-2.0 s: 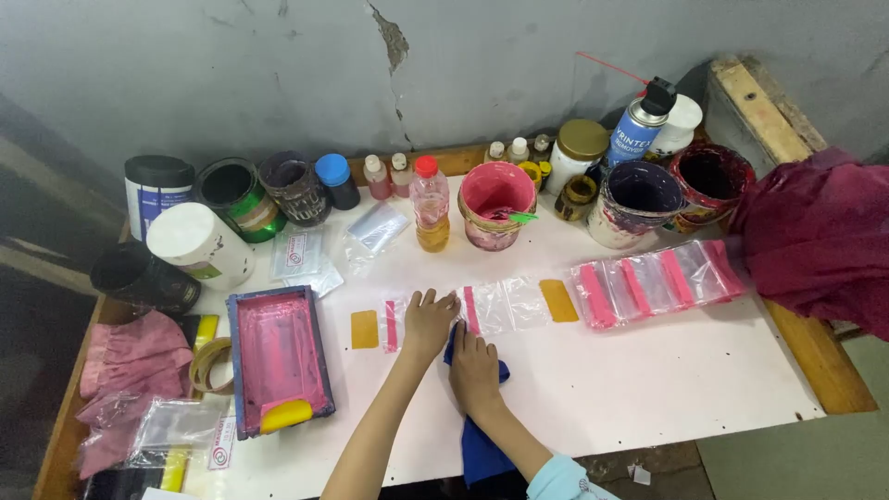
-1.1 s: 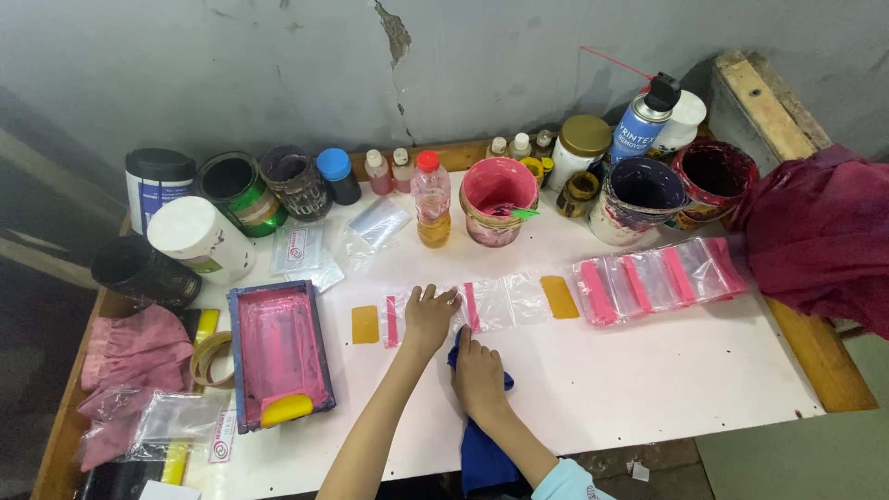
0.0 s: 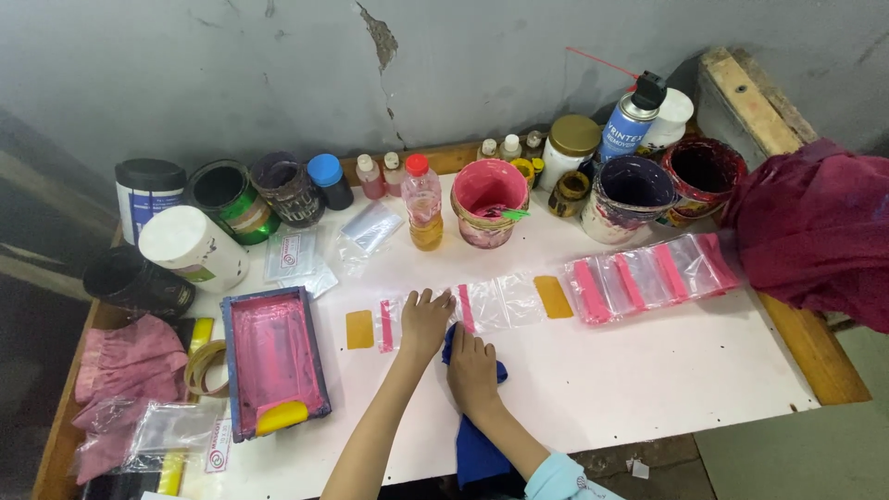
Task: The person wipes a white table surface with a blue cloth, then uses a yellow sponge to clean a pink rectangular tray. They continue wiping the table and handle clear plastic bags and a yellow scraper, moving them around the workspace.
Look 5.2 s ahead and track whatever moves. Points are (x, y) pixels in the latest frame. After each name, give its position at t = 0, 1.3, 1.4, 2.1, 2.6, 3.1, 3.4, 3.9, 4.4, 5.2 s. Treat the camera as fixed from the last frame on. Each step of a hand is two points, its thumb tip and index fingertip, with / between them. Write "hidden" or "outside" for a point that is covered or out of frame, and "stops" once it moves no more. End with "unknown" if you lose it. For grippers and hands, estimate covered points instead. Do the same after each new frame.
blue cloth: (476, 437) (502, 442) (512, 409) (478, 345) (457, 307) (451, 314) (450, 314) (451, 310) (448, 295) (439, 279)
left hand: (441, 318)/(451, 297) (423, 319)/(445, 298) (425, 340)/(449, 318) (470, 362)/(483, 354) (459, 382)/(461, 341) (458, 375)/(458, 337) stops
right hand: (462, 350)/(460, 323) (473, 363)/(468, 329) (490, 338)/(474, 314) (468, 344)/(456, 328) (462, 299)/(448, 313) (458, 311)/(442, 305) (462, 321)/(444, 306) (461, 319)/(445, 303) (454, 301)/(443, 291) (447, 285)/(439, 275)

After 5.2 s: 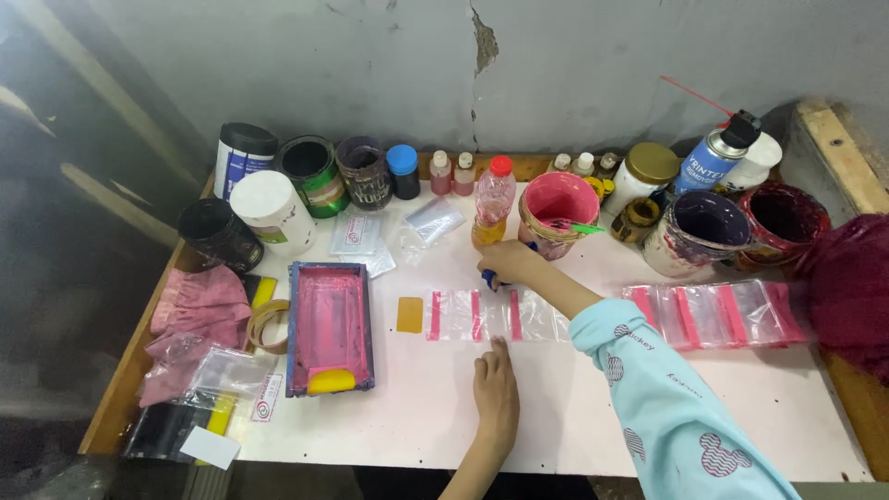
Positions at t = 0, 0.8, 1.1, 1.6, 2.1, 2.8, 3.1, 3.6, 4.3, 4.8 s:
blue cloth: (490, 279) (499, 294) (498, 287) (515, 282) (493, 403) (477, 407) (463, 399) (434, 379) (418, 358) (418, 355)
left hand: (500, 375)/(500, 339) (501, 374)/(501, 338) (501, 374)/(499, 339) (488, 394)/(497, 346) (480, 391)/(475, 397) (414, 335)/(414, 335) (419, 295)/(417, 294) (422, 290)/(419, 290) (429, 313)/(420, 290) (430, 318)/(421, 291)
right hand: (498, 286)/(491, 275) (503, 293)/(491, 288) (499, 282)/(492, 280) (508, 288)/(514, 276) (491, 406)/(499, 367) (484, 408)/(485, 398) (451, 420)/(458, 377) (438, 386)/(437, 352) (426, 361)/(429, 327) (409, 358)/(428, 329)

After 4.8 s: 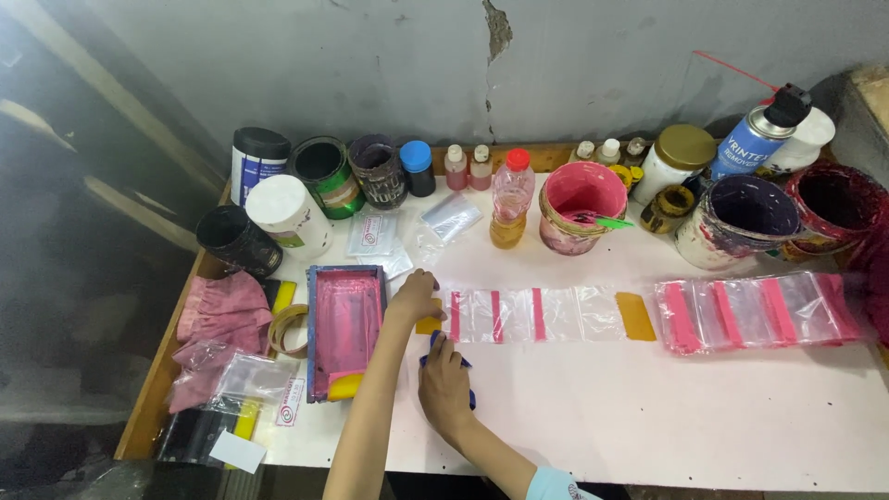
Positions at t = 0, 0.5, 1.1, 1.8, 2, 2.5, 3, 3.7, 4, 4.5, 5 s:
blue cloth: (435, 358) (457, 365) (458, 364) (462, 366) (464, 367) (462, 372) (446, 401) (559, 391) (519, 405) (439, 436) (428, 430)
left hand: (447, 320)/(436, 291) (444, 320)/(435, 291) (443, 319)/(435, 290) (444, 318)/(434, 289) (444, 318)/(433, 289) (444, 319)/(433, 289) (439, 309)/(434, 288) (522, 396)/(531, 398) (498, 396)/(505, 392) (336, 364)/(323, 364) (319, 372)/(313, 375)
right hand: (425, 361)/(444, 331) (432, 366)/(443, 332) (432, 368)/(439, 334) (431, 369)/(439, 335) (434, 371)/(440, 336) (430, 376)/(437, 342) (441, 414)/(434, 389) (531, 396)/(539, 365) (513, 410)/(516, 371) (433, 420)/(439, 401) (433, 405)/(437, 382)

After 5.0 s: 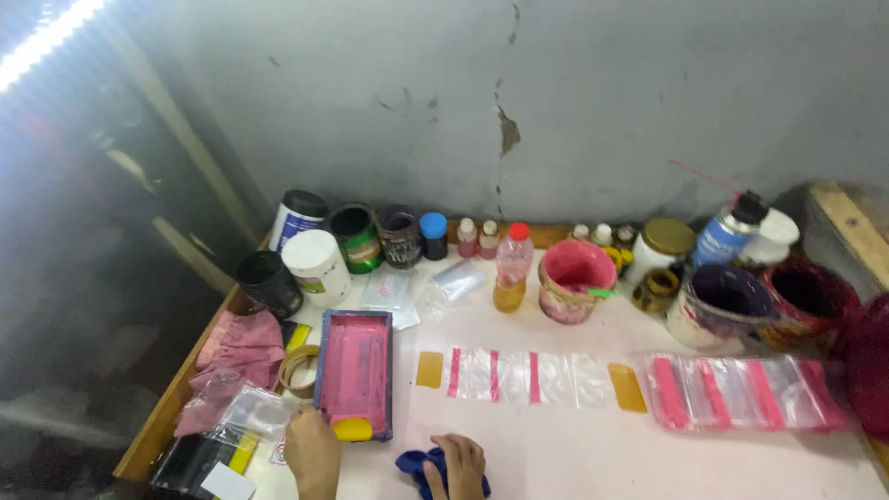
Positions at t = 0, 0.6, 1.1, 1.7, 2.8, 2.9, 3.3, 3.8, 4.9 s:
blue cloth: (422, 468) (509, 435) stops
pink rectangular screen tray with blue frame: (357, 374) (491, 395) (589, 390) (582, 381) stops
left hand: (320, 417)/(314, 420) (444, 434)/(437, 436) (558, 427)/(552, 429) (548, 411)/(547, 412) (549, 410)/(546, 408) (550, 410)/(548, 407) (549, 409)/(545, 405) (549, 414)/(544, 411) (548, 417)/(540, 411)
right hand: (427, 461)/(433, 438) (546, 438)/(545, 399) (652, 415)/(647, 373) (644, 399)/(632, 369) (643, 390)/(631, 366) (645, 389)/(631, 367) (640, 387)/(632, 366) (637, 388)/(631, 366) (636, 393)/(632, 371)

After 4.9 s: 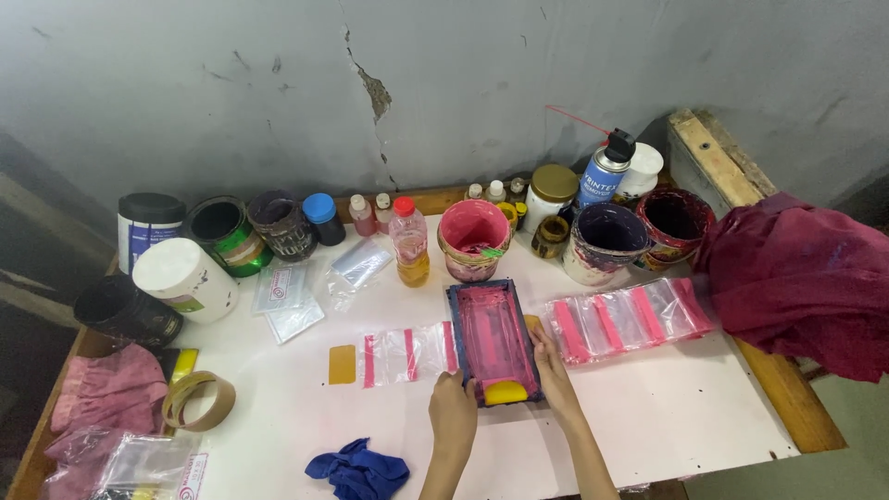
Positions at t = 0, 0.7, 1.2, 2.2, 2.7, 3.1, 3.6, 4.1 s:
yellow scraper: (506, 392) (506, 392) (506, 392) (495, 369) (483, 312) (494, 363) (504, 381) (504, 329)
left hand: (469, 381)/(462, 376) (474, 408)/(456, 318) (470, 407)/(468, 313) (459, 353)/(469, 318) (459, 353)/(465, 320) (460, 353)/(466, 318) (458, 352)/(465, 318) (467, 350)/(465, 320)
right hand: (540, 344)/(537, 322) (537, 347)/(536, 325) (538, 347)/(535, 326) (503, 370)/(500, 365) (489, 314)/(484, 309) (510, 363)/(499, 359) (515, 369)/(499, 373) (524, 323)/(504, 327)

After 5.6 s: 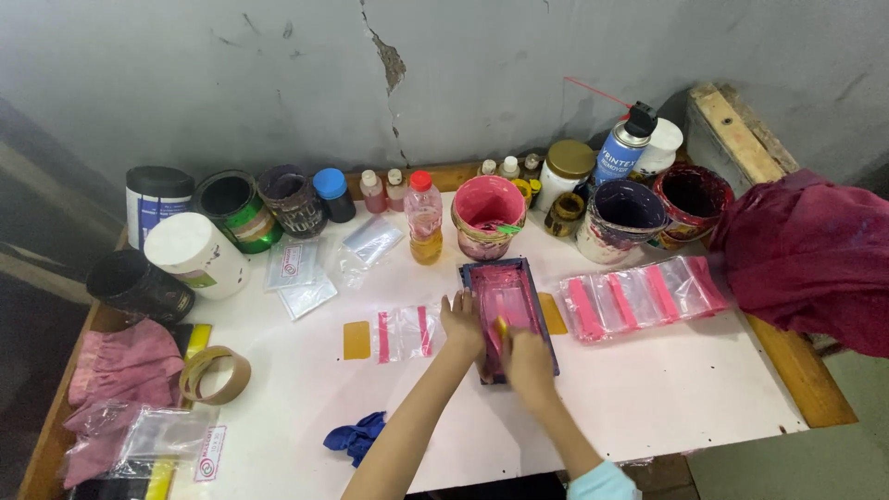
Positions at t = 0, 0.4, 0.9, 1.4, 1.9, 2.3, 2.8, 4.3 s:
yellow scraper: (501, 329) (497, 303) (500, 289) (492, 292) (506, 348) (497, 292) (504, 313) (505, 350)
left hand: (477, 321)/(477, 295) (477, 319)/(478, 294) (482, 326)/(480, 296) (479, 321)/(477, 294) (484, 363)/(475, 294) (480, 322)/(477, 295) (476, 319)/(479, 294) (487, 372)/(477, 297)
right hand: (506, 339)/(506, 340) (509, 308)/(496, 305) (511, 288)/(497, 289) (505, 292)/(493, 290) (522, 358)/(510, 342) (514, 296)/(496, 290) (520, 316)/(505, 310) (522, 363)/(511, 345)

